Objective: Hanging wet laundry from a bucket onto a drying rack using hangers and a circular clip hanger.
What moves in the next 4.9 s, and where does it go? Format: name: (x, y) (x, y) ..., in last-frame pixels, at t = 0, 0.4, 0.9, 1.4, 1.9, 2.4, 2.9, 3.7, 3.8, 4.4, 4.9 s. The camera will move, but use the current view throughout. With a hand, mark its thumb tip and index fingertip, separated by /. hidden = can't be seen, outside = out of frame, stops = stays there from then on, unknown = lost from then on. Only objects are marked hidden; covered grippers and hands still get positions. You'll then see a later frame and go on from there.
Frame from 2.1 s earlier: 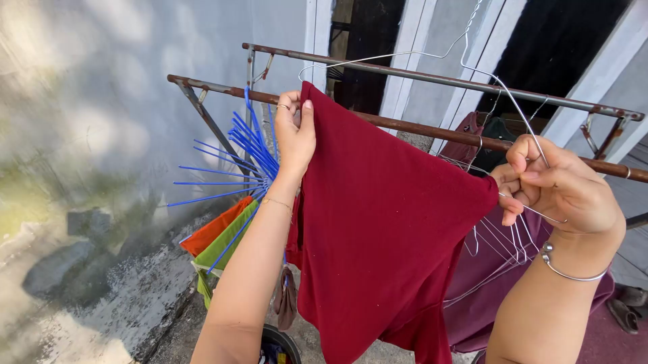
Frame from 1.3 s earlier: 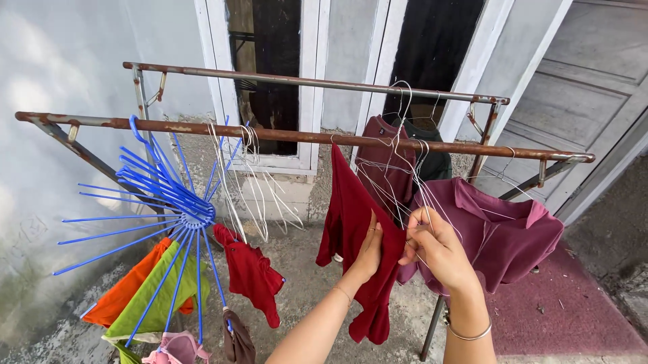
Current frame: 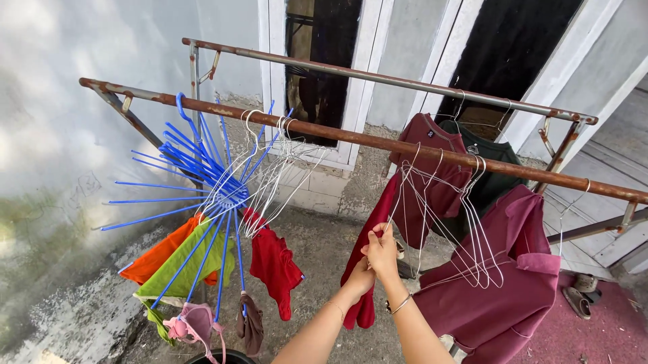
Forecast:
dark red garment: (367, 253) (363, 273) outside stops
single wire hanger: (402, 192) (394, 203) (316, 251) stops
left hand: (378, 264)/(381, 256) (363, 259)/(363, 244) (189, 234)/(184, 207) outside outside outside outside outside outside outside outside
right hand: (371, 232)/(376, 230) (369, 227)/(391, 223) (248, 192)/(266, 162) (53, 346)/(53, 319) outside outside outside outside (79, 357)/(67, 353) outside (30, 329)/(30, 345)

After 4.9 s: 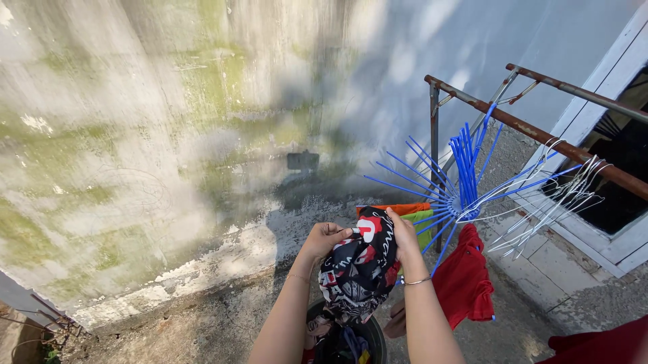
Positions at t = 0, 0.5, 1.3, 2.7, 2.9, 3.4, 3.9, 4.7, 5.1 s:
black patterned garment: (359, 265) (346, 254) (368, 259) (359, 228) (346, 234) (390, 254) (394, 252) (367, 262) (347, 272)
left hand: (350, 229)/(350, 235) (342, 206)/(350, 212) (354, 216)/(361, 202) (313, 209)/(324, 211) (322, 191)/(335, 189) (402, 235)/(413, 223) (386, 216)/(393, 207) (324, 194)/(324, 206) (367, 206)/(357, 222)
right hand: (389, 209)/(380, 216) (380, 228)/(377, 228) (357, 235)/(349, 234) (416, 199)/(412, 205) (404, 207)/(407, 206) (380, 231)/(372, 229) (390, 233)/(378, 229) (443, 239)/(448, 242) (508, 241)/(520, 244)

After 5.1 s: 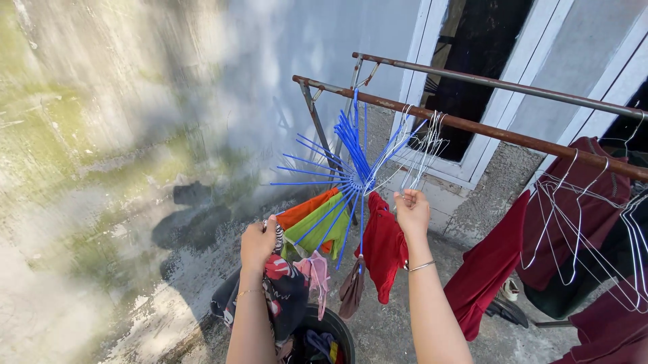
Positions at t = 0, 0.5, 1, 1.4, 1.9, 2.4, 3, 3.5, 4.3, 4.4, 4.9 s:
black patterned garment: (278, 288) (330, 245) (374, 224) (377, 221) (388, 220) (399, 222) (402, 237) (385, 240) (414, 161) (411, 167) (433, 178)
bunch of wire hangers: (415, 152) (421, 149) (419, 133) (414, 128) (425, 124) (460, 136) (477, 159) (461, 184) (482, 112) stops
left hand: (272, 215)/(269, 234) (340, 176)/(324, 173) (384, 174)/(380, 169) (387, 175)/(388, 168) (404, 174)/(406, 172) (433, 205)/(432, 191) (426, 231)/(421, 201) (401, 218)/(397, 209) (420, 141)/(421, 139) (416, 153)/(420, 152) (454, 136)/(454, 143)
right hand: (396, 193)/(405, 191) (410, 155)/(431, 155) (398, 155)/(417, 148) (392, 147)/(410, 146) (412, 141)/(416, 142) (450, 154)/(453, 154) (473, 177)/(478, 177) (459, 185)/(459, 187) (485, 107)/(483, 110) (487, 105)/(484, 108) (480, 103)/(479, 105)

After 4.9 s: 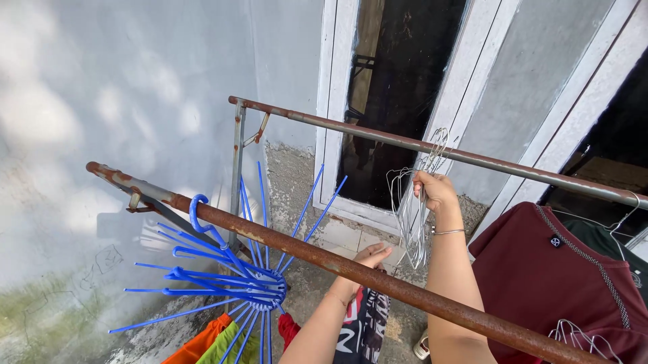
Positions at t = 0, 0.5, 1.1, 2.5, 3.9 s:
black patterned garment: (362, 324) (386, 329) outside outside (363, 279)
bunch of wire hangers: (417, 202) (424, 203) (424, 203) (428, 187) (428, 187)
left hand: (386, 244)/(387, 244) (413, 261)/(417, 270) outside/(423, 357) outside (305, 264)/(293, 246)
right hand: (416, 174)/(416, 178) (421, 177)/(422, 181) (422, 189)/(426, 196) outside (382, 235)/(382, 226)

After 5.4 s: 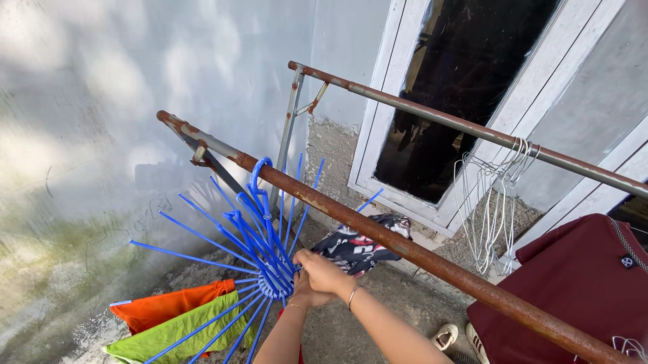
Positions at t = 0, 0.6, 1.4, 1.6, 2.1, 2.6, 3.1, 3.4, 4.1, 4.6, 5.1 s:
black patterned garment: (359, 248) (343, 286) (329, 263) (325, 267) (340, 275) (358, 218) stops
blue circular spoke hanger: (275, 280) (276, 287) (276, 281) (276, 281) (276, 281) (283, 283) (290, 264) stops
left hand: (331, 297)/(328, 275) (327, 339)/(315, 328) (325, 353)/(323, 343) outside outside outside outside outside outside outside outside
right hand: (311, 273)/(297, 263) (363, 244)/(374, 245) (361, 242)/(376, 234) (359, 236)/(363, 234) (381, 255)/(388, 258) (252, 346)/(258, 347) outside outside outside outside outside

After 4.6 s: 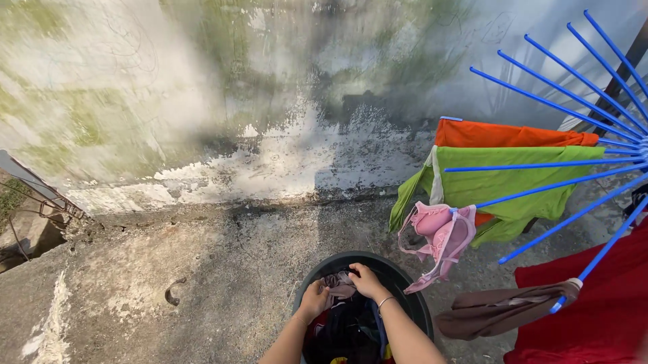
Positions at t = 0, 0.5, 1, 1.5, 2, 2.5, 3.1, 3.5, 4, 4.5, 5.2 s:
beige underwear: (339, 287) (337, 295) (366, 305) (512, 321) (509, 316) (522, 318) (534, 275) (533, 275) (524, 290) (499, 287) (535, 356)
left hand: (328, 288)/(323, 279) (335, 305)/(330, 298) (342, 302)/(331, 264) (414, 233)/(403, 224) (428, 175)/(428, 208) (615, 214)/(595, 235) (529, 219)/(517, 204) (516, 241)/(489, 221) (518, 246)/(520, 242) (521, 227)/(517, 224) (393, 266)/(386, 253)
right hand: (348, 274)/(351, 266) (346, 297)/(348, 297) (369, 273)/(369, 248) (513, 269)/(505, 194) outside/(646, 236) (627, 315)/(584, 251) (553, 235)/(549, 244) (566, 234)/(558, 235) (551, 245)/(551, 247) (535, 251)/(541, 234) (541, 290)/(543, 270)

